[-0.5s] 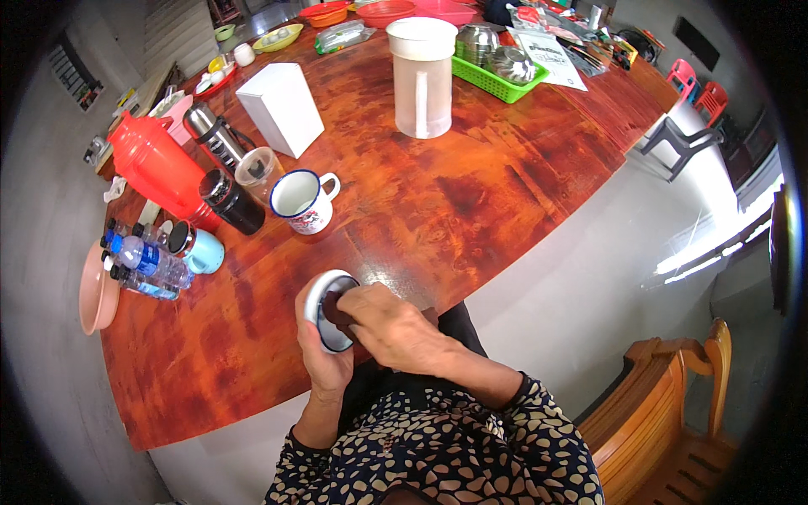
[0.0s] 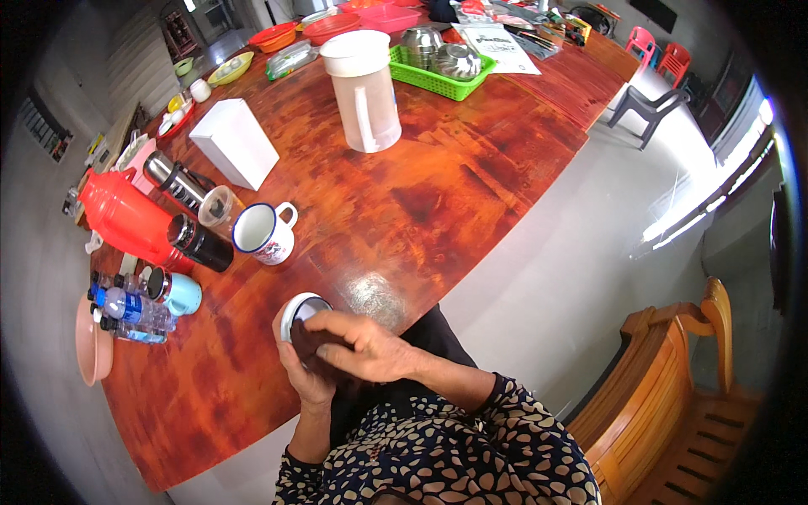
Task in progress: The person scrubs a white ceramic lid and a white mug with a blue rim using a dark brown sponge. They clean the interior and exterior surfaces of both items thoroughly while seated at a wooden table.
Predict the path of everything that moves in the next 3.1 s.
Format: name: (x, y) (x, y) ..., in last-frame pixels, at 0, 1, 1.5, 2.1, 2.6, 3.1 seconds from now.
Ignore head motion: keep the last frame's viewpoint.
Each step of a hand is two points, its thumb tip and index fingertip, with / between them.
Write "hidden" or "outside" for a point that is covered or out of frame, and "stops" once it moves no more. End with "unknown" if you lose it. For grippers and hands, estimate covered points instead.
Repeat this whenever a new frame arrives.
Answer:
white round lid: (307, 327) (312, 311) (250, 308) (258, 215) (262, 219) (264, 218)
dark brown cleaning cloth: (318, 347) (358, 311) (346, 354) (349, 322) (348, 321) (357, 321)
left hand: (277, 340)/(297, 306) (313, 322)/(298, 285) (224, 312)/(243, 279) (280, 228)/(250, 197) (285, 232)/(256, 203) (294, 230)/(253, 200)
right hand: (324, 353)/(308, 333) (354, 288)/(341, 275) (347, 337)/(333, 330) (356, 309)/(346, 297) (355, 311)/(346, 298) (364, 311)/(351, 290)

